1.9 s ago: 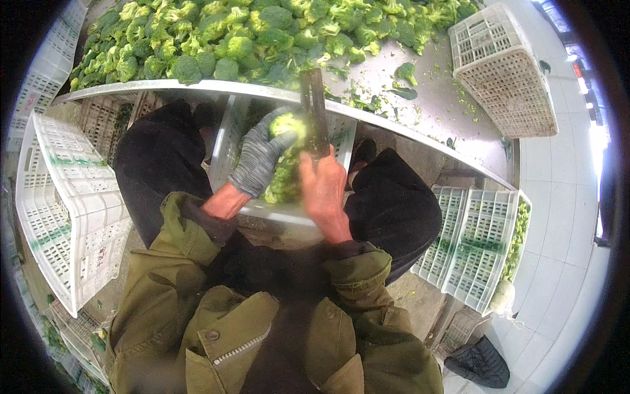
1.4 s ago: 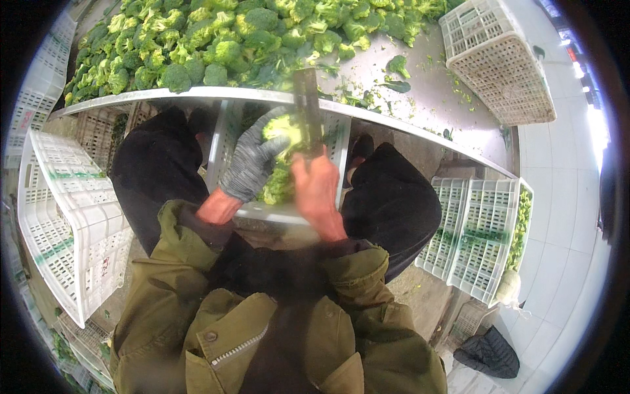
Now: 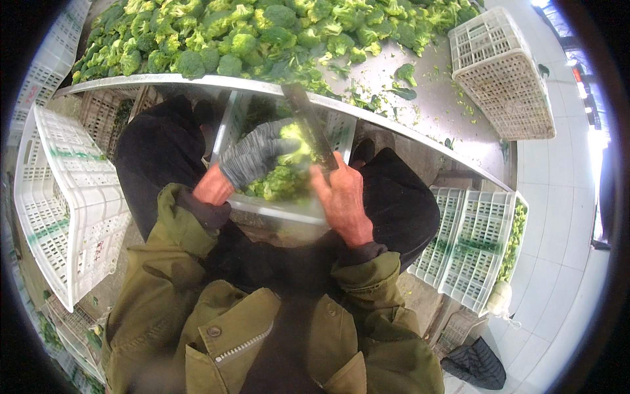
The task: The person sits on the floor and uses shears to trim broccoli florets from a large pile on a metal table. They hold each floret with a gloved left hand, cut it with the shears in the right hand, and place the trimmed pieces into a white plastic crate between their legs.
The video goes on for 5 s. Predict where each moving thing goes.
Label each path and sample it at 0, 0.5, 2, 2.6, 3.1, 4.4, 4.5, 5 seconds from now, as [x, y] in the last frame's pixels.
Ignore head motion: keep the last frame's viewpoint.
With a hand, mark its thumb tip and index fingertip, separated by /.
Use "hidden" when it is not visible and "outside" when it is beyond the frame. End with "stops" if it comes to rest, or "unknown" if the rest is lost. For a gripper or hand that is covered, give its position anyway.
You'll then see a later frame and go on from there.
slotted metal trimming knife: [310, 126] [307, 123] [312, 117] [314, 121] [300, 129] [385, 83] [392, 80] [429, 80]
left hand: [299, 145]/[313, 127] [302, 146]/[313, 130] [304, 141]/[311, 133] [303, 138]/[312, 131] [307, 154]/[310, 138] [297, 140]/[299, 126] [298, 141]/[299, 127] [298, 156]/[303, 140]
right hand: [311, 169]/[324, 164] [306, 168]/[312, 170] [301, 161]/[305, 162] [309, 168]/[320, 161] [305, 175]/[314, 172] [363, 125]/[367, 134] [371, 118]/[375, 127] [422, 102]/[425, 103]

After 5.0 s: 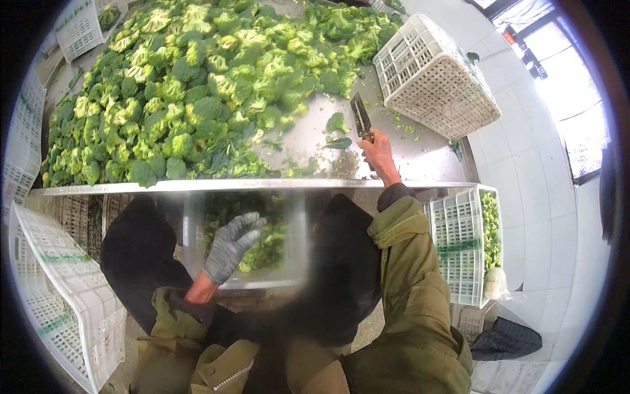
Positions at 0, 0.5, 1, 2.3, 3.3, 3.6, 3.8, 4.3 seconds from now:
slotted metal trimming knife: [361, 118] [359, 96] [343, 100] [343, 120] [307, 103] [312, 108] [324, 107] [261, 60]
left hand: [257, 233]/[257, 217] [267, 248]/[268, 231] [274, 253]/[276, 239] [282, 261]/[282, 245] [284, 266]/[282, 248] [286, 265]/[285, 247] stops
right hand: [360, 142]/[364, 141] [357, 114]/[361, 114] [347, 117]/[349, 113] [360, 147]/[361, 134] [322, 126]/[322, 120] [332, 132]/[333, 122] [339, 130]/[344, 121] [268, 98]/[279, 93]

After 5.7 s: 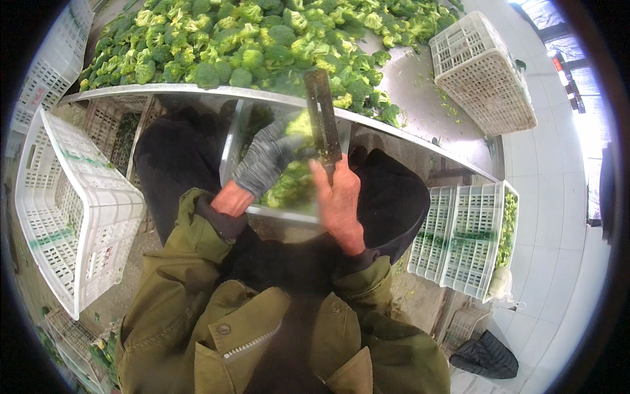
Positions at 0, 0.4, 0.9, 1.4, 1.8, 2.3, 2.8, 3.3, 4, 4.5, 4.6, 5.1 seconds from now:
slotted metal trimming knife: [323, 116] [314, 122] [308, 128] [323, 123] [371, 98] [333, 57] [362, 82] [330, 114] [309, 126] [302, 129] [303, 127] [322, 121]
broccoli floret: [300, 128] [298, 129] [300, 143] [301, 142] hidden hidden hidden hidden hidden hidden hidden hidden
broccoli floret: [289, 83] [289, 83] [289, 83] [289, 83] [289, 83] [289, 83] [324, 108] [300, 135] [299, 141] [295, 141] [295, 138] [298, 134]
left hand: [299, 137]/[305, 116] [304, 139]/[303, 118] [306, 150]/[305, 129] [290, 144]/[297, 126] [295, 143]/[289, 127] [301, 145]/[302, 131] [297, 130]/[308, 121] [296, 133]/[303, 120] [303, 140]/[311, 128] [306, 148]/[310, 130] [306, 149]/[309, 130] [308, 145]/[299, 117]
right hand: [316, 161]/[327, 156] [310, 166]/[323, 166] [305, 169]/[317, 169] [313, 162]/[319, 159] [346, 133]/[355, 131] [332, 95]/[347, 92] [333, 129]/[342, 119] [311, 161]/[325, 147] [314, 170]/[325, 166] [309, 172]/[318, 166] [309, 171]/[316, 163] [299, 161]/[306, 164]

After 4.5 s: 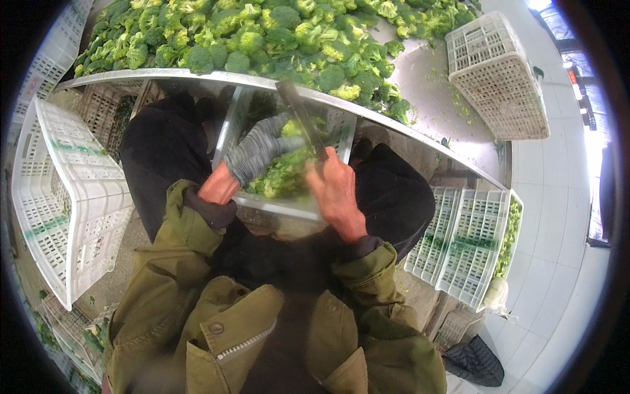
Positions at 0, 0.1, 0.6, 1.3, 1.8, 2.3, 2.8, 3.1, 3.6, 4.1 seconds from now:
slotted metal trimming knife: [302, 120] [304, 118] [325, 112] [341, 110] [312, 117] [304, 117] [303, 114] [301, 114] [325, 112] [386, 64]
broccoli floret: [293, 133] [294, 130] [297, 125] [301, 121] [301, 130] [301, 133] [299, 132] [301, 132] [300, 135] hidden
left hand: [305, 141]/[311, 122] [305, 142]/[311, 121] [308, 138]/[300, 106] [303, 131]/[307, 112] [307, 143]/[312, 119] [309, 147]/[314, 126] [306, 145]/[309, 123] [306, 145]/[312, 125] [292, 130]/[305, 117] [290, 124]/[290, 112]
right hand: [308, 167]/[318, 161] [307, 165]/[316, 158] [298, 155]/[305, 158] [314, 156]/[326, 155] [313, 163]/[324, 158] [307, 167]/[317, 159] [301, 165]/[313, 152] [300, 165]/[311, 150] [305, 157]/[310, 158] [361, 103]/[371, 106]

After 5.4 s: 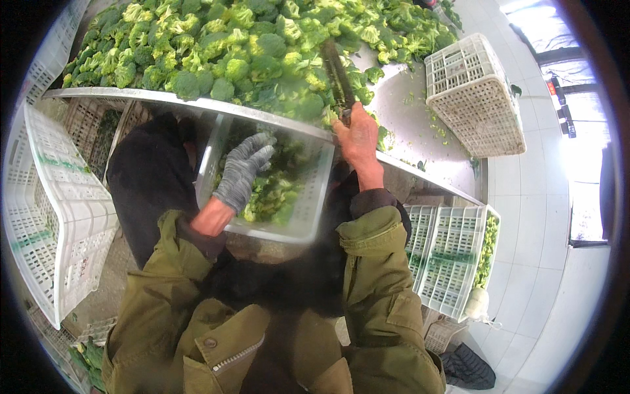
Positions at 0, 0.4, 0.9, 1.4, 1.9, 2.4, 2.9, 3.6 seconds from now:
slotted metal trimming knife: [339, 79] [366, 74] [310, 66] [356, 70] [307, 97] [320, 102] [324, 104] [291, 133]
broccoli floret: hidden hidden [300, 106] [319, 116] [289, 159] [287, 155] [287, 155] [274, 145]
left hand: [268, 149]/[268, 136] [270, 150]/[271, 138] [269, 148]/[267, 135] [275, 145]/[279, 127] [281, 157]/[295, 137] [288, 165]/[295, 143] [282, 155]/[288, 138] [275, 144]/[276, 129]
right hand: [337, 120]/[347, 113] [345, 118]/[354, 117] [306, 109]/[329, 98] [336, 114]/[342, 117] [306, 152]/[310, 147] [302, 153]/[311, 149] [308, 153]/[316, 149] [288, 181]/[298, 179]

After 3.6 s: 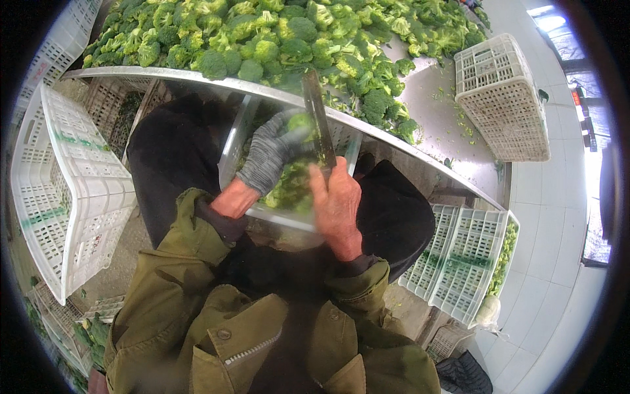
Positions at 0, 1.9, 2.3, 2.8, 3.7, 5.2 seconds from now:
slotted metal trimming knife: [320, 118] [375, 39] [363, 37] [375, 63] [339, 115] [321, 128]
broccoli floret: hidden [351, 68] [347, 67] [340, 103] [306, 129] [301, 142]
left hand: [303, 128]/[305, 114] [300, 133]/[303, 125] [308, 138]/[313, 130] [310, 133]/[312, 108] [310, 138]/[311, 116] [309, 151]/[309, 127]
right hand: [314, 167]/[325, 166] [360, 81]/[373, 80] [352, 70]/[368, 70] [358, 109]/[365, 111] [332, 164]/[341, 159] [309, 173]/[317, 164]

